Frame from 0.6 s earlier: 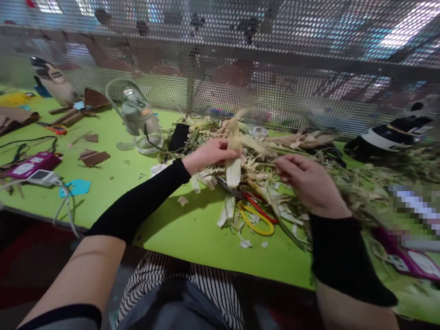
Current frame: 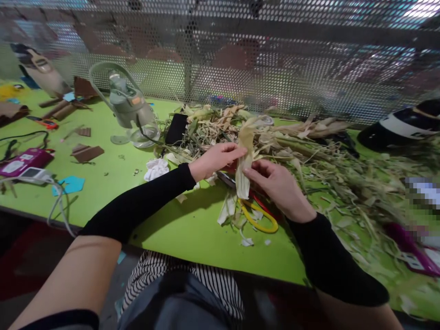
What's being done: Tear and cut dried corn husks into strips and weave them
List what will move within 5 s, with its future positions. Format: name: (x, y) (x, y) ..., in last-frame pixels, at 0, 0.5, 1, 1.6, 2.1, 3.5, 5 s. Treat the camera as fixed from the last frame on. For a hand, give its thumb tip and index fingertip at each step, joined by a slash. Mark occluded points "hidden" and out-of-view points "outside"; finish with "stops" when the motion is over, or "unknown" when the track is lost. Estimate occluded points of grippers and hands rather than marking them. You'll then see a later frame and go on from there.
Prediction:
pale dried corn husk: (244, 163) (250, 162) (248, 165) (252, 168) (249, 163) (245, 168) (238, 160)
left hand: (252, 151)/(241, 158) (245, 166)/(238, 169) (246, 168)/(240, 170) (245, 167)/(239, 165) (243, 170)/(239, 172) (241, 174)/(236, 170) (244, 166)/(236, 168)

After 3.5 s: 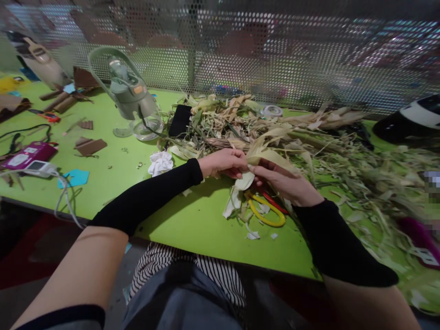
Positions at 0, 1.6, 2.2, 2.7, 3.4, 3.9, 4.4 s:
pale dried corn husk: (253, 160) (246, 152) (245, 163) (245, 163) (167, 81) (240, 159) (252, 163)
left hand: (248, 168)/(243, 163) (251, 159)/(244, 160) (247, 167)/(244, 166) (249, 167)/(245, 167) (189, 78)/(189, 82) (241, 161)/(243, 159) (249, 168)/(248, 166)
right hand: (247, 166)/(249, 169) (257, 164)/(256, 169) (249, 161)/(258, 168) unknown

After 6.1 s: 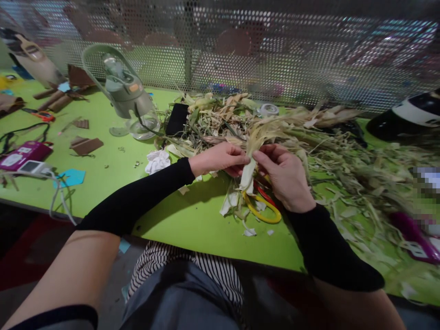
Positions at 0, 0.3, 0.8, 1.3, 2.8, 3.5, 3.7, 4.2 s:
pale dried corn husk: (250, 160) (252, 158) (253, 160) (261, 168) (234, 138) (224, 149) (224, 149) (241, 162)
left hand: (257, 163)/(246, 166) (252, 157)/(247, 165) (253, 159)/(241, 168) (261, 153)/(261, 155) (230, 120)/(234, 124) (222, 133)/(218, 140) (221, 134)/(217, 139) (241, 142)/(239, 148)
right hand: (248, 152)/(256, 156) (250, 151)/(259, 153) (249, 151)/(257, 152) (252, 156)/(262, 154) (246, 151)/(238, 159) (235, 168)/(235, 169) (237, 168)/(238, 170) (241, 155)/(239, 154)

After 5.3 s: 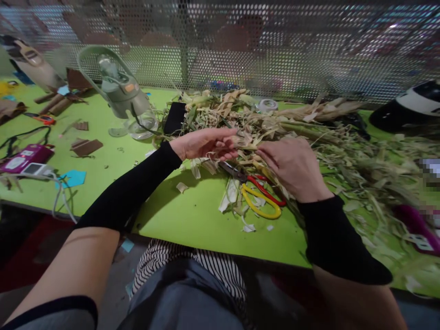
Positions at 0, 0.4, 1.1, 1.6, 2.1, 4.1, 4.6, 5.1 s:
pale dried corn husk: (249, 145) (251, 148) (248, 135) (263, 132) (240, 126) (212, 81) (216, 80) (215, 73)
left hand: (238, 139)/(231, 148) (239, 154)/(236, 165) (229, 152)/(225, 157) (238, 162)/(232, 171) (231, 156)/(225, 164) (207, 126)/(204, 129) stops
right hand: (255, 149)/(258, 156) (258, 151)/(260, 160) (273, 135)/(276, 136) (236, 166)/(233, 169) (320, 127)/(315, 134) unknown

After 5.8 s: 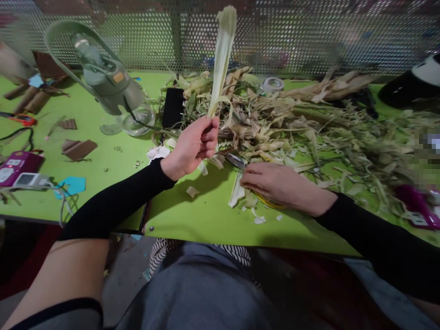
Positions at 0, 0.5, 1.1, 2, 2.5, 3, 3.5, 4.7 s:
pale dried corn husk: (221, 62) (231, 65) (231, 70) (250, 99) (206, 70) (246, 110) (248, 100) (220, 157)
left hand: (215, 118)/(211, 124) (220, 123)/(217, 131) (220, 127)/(218, 133) (229, 142)/(228, 150) (207, 121)/(208, 127) (231, 148)/(231, 155) (224, 139)/(227, 148) (200, 146)/(187, 156)
right hand: (243, 181)/(242, 187) (246, 183)/(247, 186) (253, 156)/(259, 160) (248, 138)/(254, 139) (255, 131)/(262, 134) (249, 138)/(256, 138) (228, 155)/(228, 156) (280, 141)/(276, 149)

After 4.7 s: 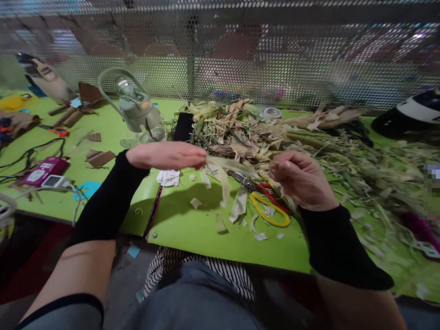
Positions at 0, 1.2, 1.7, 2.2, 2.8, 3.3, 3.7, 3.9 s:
pale dried corn husk: (221, 172) (261, 202) (242, 180) (251, 110) (245, 161) (247, 164) (233, 145) (232, 154)
left hand: (205, 161)/(193, 169) (246, 181)/(232, 192) (239, 160)/(216, 170) (231, 129)/(219, 136) (220, 175)/(218, 180) (225, 144)/(220, 158) (221, 152)/(220, 157) (218, 164)/(216, 168)
right hand: (271, 162)/(270, 169) (235, 170)/(237, 175) (247, 157)/(247, 160) (223, 144)/(222, 158) (251, 169)/(246, 170) (238, 170)/(236, 177) (229, 170)/(226, 173) (235, 170)/(230, 174)

